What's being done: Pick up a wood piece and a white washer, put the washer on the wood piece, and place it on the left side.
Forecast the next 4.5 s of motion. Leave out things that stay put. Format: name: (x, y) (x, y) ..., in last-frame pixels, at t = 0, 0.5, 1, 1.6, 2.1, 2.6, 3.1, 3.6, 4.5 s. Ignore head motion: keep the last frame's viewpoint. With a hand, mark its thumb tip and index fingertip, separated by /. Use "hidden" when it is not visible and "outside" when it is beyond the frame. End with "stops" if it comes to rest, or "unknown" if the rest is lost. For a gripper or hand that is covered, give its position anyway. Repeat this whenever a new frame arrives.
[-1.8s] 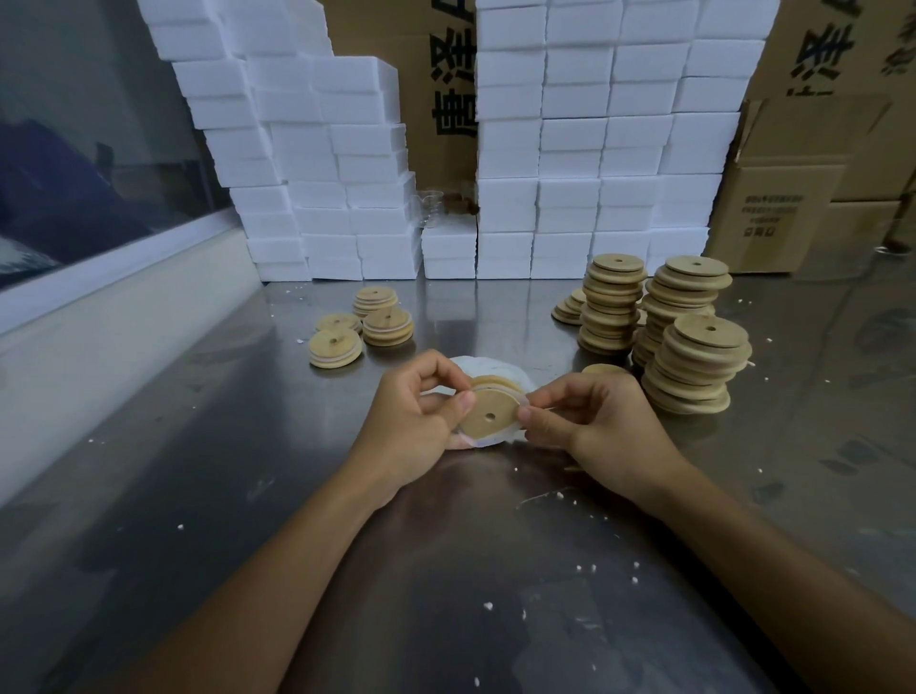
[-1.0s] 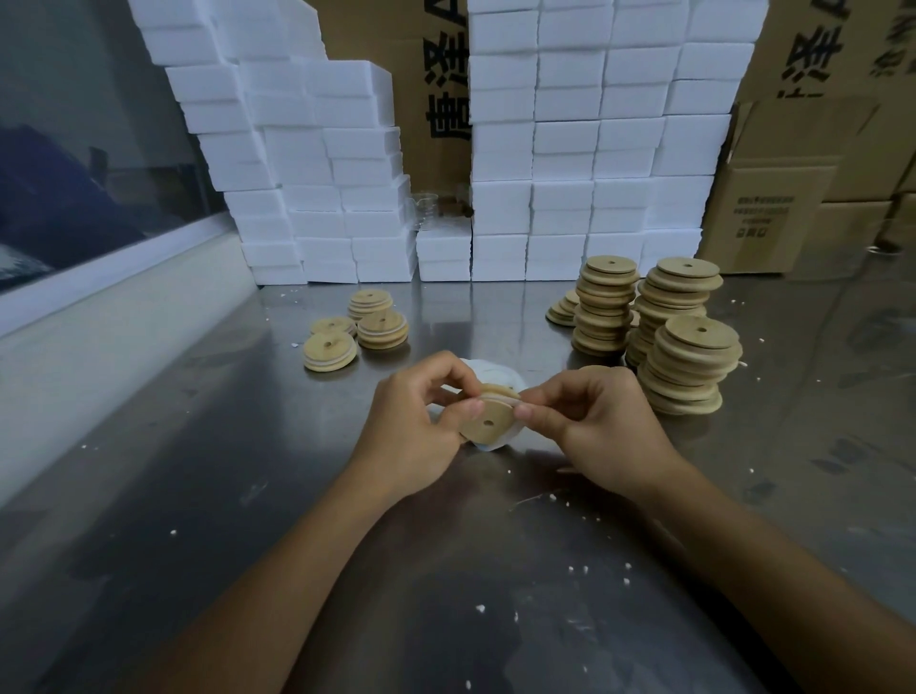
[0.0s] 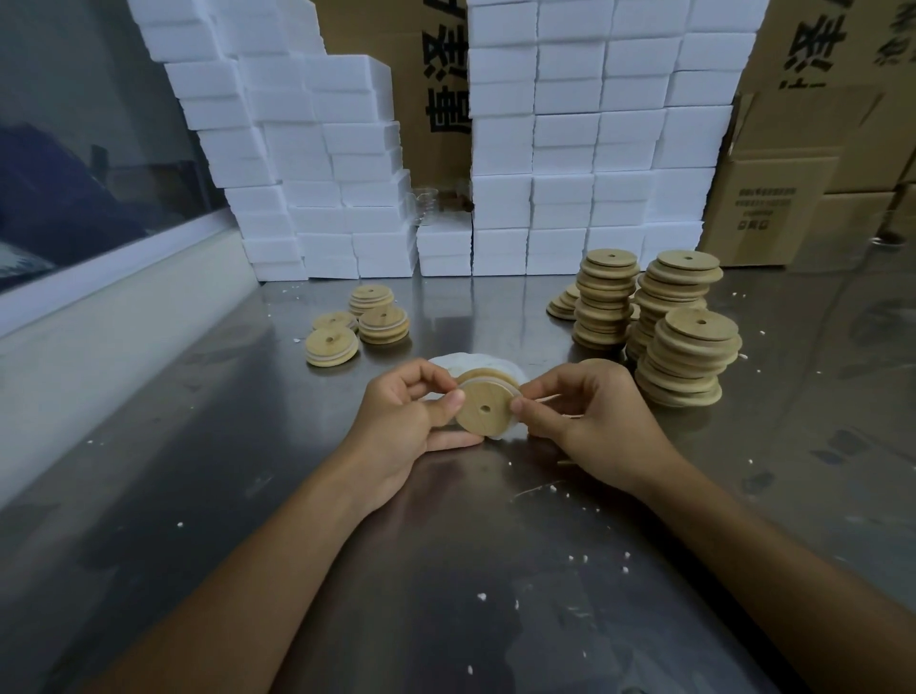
round wooden lid with hole: (487, 403) (480, 401) (505, 388) (497, 389) (495, 379) (500, 369) (386, 326) (320, 303) (338, 313)
translucent white ring washer: (487, 406) (480, 402) (506, 389) (496, 390) (496, 379) (501, 368) (385, 328) (318, 306) (338, 317)
left hand: (459, 399)/(454, 395) (454, 394)/(446, 391) (480, 405)/(470, 407) (470, 386)/(462, 392) (458, 387)/(462, 393) (479, 393)/(477, 399) (360, 348)/(362, 351) (302, 317)/(303, 315) (320, 314)/(309, 319)
right hand: (511, 402)/(516, 405) (507, 408)/(511, 406) (531, 369)/(532, 373) (520, 390)/(526, 395) (521, 388)/(524, 395) (525, 380)/(531, 361) (531, 378)/(530, 374) (529, 383)/(530, 381) (524, 389)/(523, 388)

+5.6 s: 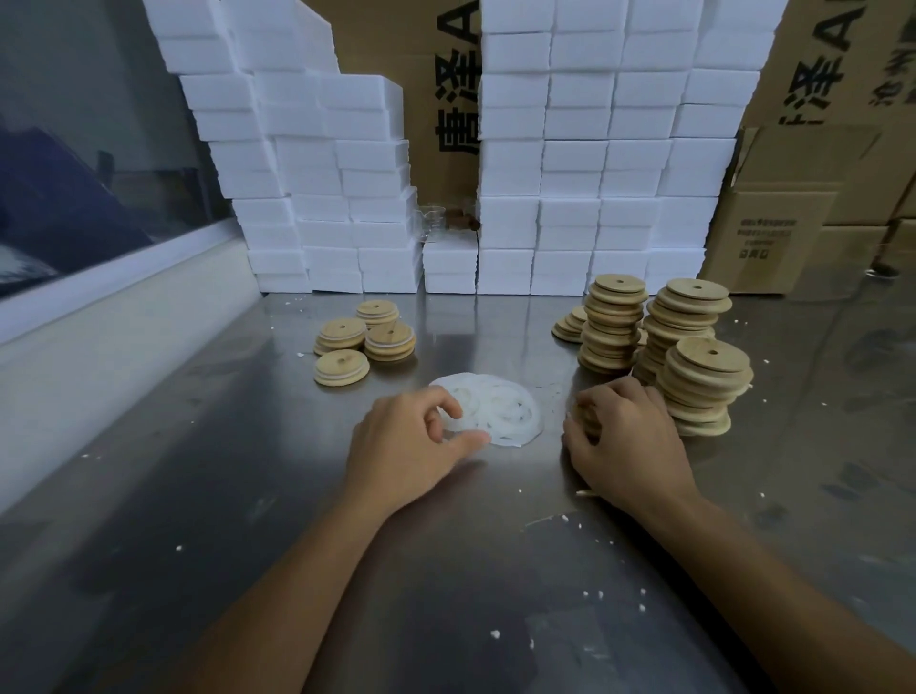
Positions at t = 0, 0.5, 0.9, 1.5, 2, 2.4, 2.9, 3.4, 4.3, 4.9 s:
round wooden lid with hole: (587, 418) (578, 420) (553, 427) (516, 419) (506, 427) (501, 428) (500, 431) (501, 432) (491, 425) (485, 426)
translucent white ring washer: hidden (459, 429) (453, 407) (507, 429) (508, 425) (503, 430) (502, 436) (502, 438) (492, 431) (482, 432)
left hand: (486, 433)/(457, 422) (453, 413)/(455, 424) (433, 384)/(455, 376) (491, 398)/(499, 396) (489, 402)/(497, 403) (480, 403)/(485, 404) (476, 407)/(481, 407) (476, 407)/(484, 409) (468, 408)/(482, 403) (464, 406)/(472, 406)
right hand: (571, 423)/(580, 405) (544, 438)/(572, 393) (544, 420)/(547, 419) (533, 407)/(503, 416) (516, 407)/(513, 410) (521, 412)/(518, 412) (521, 415)/(519, 412) (525, 417)/(522, 412) (519, 433)/(515, 420) (515, 433)/(513, 432)

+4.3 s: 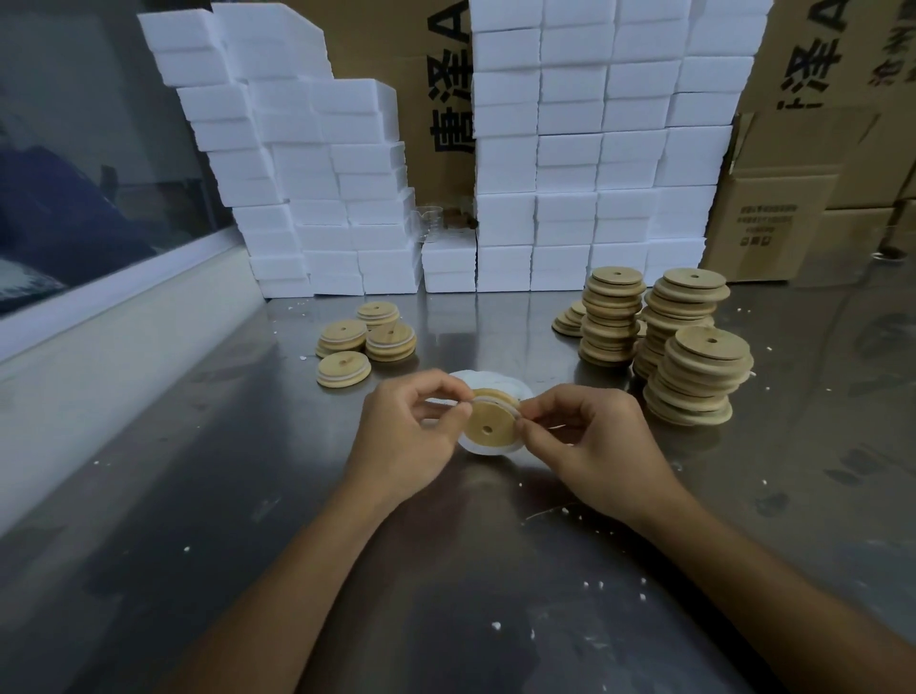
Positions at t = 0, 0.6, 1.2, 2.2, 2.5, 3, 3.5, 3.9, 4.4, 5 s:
left hand: (467, 405)/(479, 399) (463, 403)/(470, 402) (469, 410)/(471, 401) (471, 406)/(472, 407) (467, 406)/(466, 408) (463, 411)/(463, 412) (473, 402)/(473, 394) (492, 404)/(502, 403) (490, 414)/(491, 411) (478, 417)/(481, 410)
right hand: (517, 428)/(513, 415) (515, 428)/(512, 427) (515, 426)/(514, 420) (509, 433)/(512, 432) (512, 437)/(514, 435) (510, 434)/(513, 433) (524, 406)/(524, 408) (521, 406)/(518, 401) (523, 425)/(514, 419) (522, 431)/(522, 426)

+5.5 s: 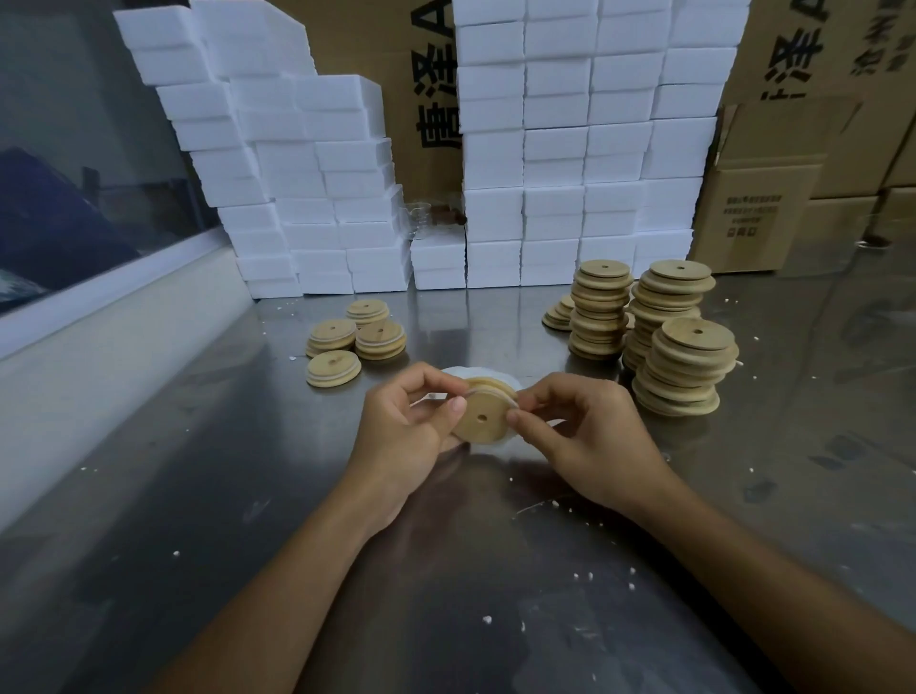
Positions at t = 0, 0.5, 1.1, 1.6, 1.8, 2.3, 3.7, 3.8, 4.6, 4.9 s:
round wooden lid with hole: (485, 412) (489, 417) (484, 421) (484, 409) (478, 396) (500, 393) (324, 344) (328, 346) stops
translucent white ring washer: (485, 418) (490, 422) (485, 426) (484, 412) (476, 399) (500, 398) (324, 345) (328, 348) hidden hidden
left hand: (464, 403)/(471, 398) (487, 396)/(490, 397) (476, 403)/(480, 404) (457, 385)/(458, 393) (444, 379)/(449, 383) (468, 389)/(465, 398) (305, 361)/(314, 365) (307, 360)/(319, 362) (446, 396)/(417, 413) (472, 423)/(458, 430)
right hand: (509, 416)/(512, 414) (505, 408)/(502, 400) (500, 419)/(504, 416) (502, 409)/(514, 410) (498, 413)/(508, 416) (528, 377)/(526, 381) (548, 373)/(549, 378) (550, 370)/(551, 377) (644, 346)/(679, 313) (655, 339)/(672, 325)

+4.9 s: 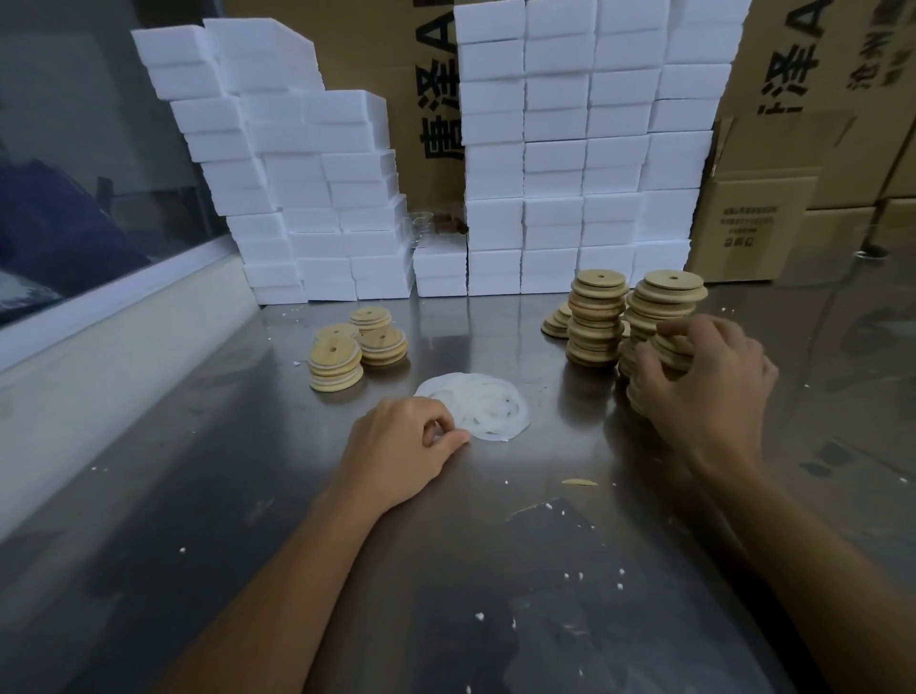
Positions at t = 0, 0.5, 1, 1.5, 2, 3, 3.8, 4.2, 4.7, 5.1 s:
round wooden lid with hole: (683, 342) (634, 313) (550, 396) (521, 407) (514, 422) (493, 425) (482, 422) (487, 423) (482, 421) (480, 420)
translucent white ring washer: (447, 428) (454, 400) (488, 405) (504, 422) (514, 422) (494, 429) (482, 430) (486, 429) (479, 428) (478, 427)
left hand: (469, 428)/(456, 434) (431, 374)/(438, 381) (459, 387)/(476, 392) (479, 392)/(504, 399) (503, 406)/(495, 414) (476, 404)/(475, 404) (458, 412)/(453, 414) (474, 410)/(478, 408) (465, 408)/(470, 408) (459, 409)/(462, 406)
right hand: (647, 347)/(663, 334) (620, 322)/(623, 289) (547, 375)/(528, 382) (515, 379)/(499, 390) (512, 397)/(500, 388) (513, 413)/(515, 410) (509, 423)/(513, 420) stops

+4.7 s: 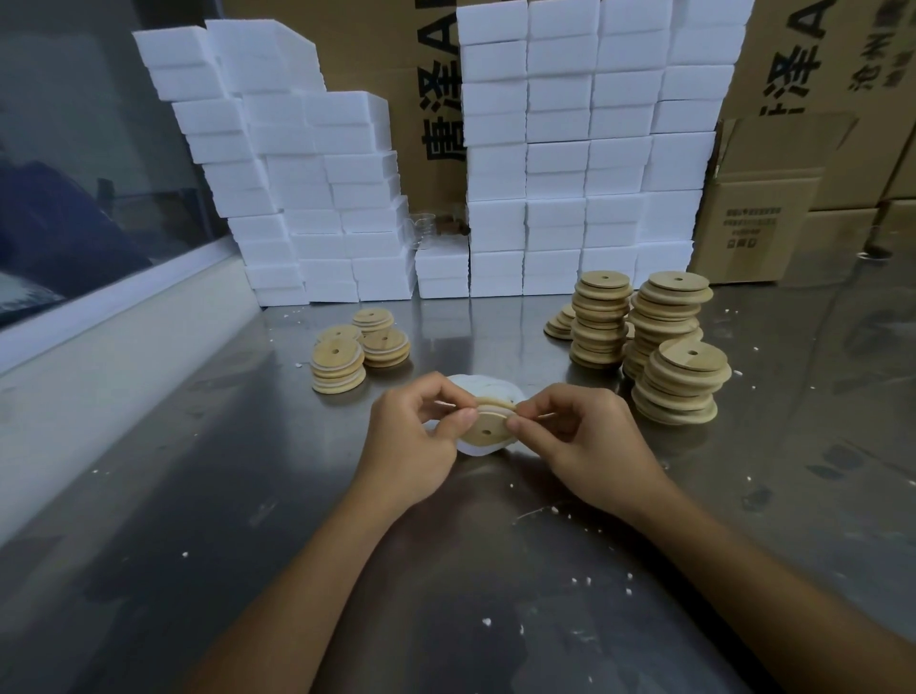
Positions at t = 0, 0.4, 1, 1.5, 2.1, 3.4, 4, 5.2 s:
left hand: (470, 411)/(476, 410) (464, 411)/(468, 408) (483, 412)/(491, 407) (477, 413)/(483, 414) (463, 414)/(470, 413) (469, 412)/(471, 412) (498, 415)/(506, 409) (478, 411)/(480, 407)

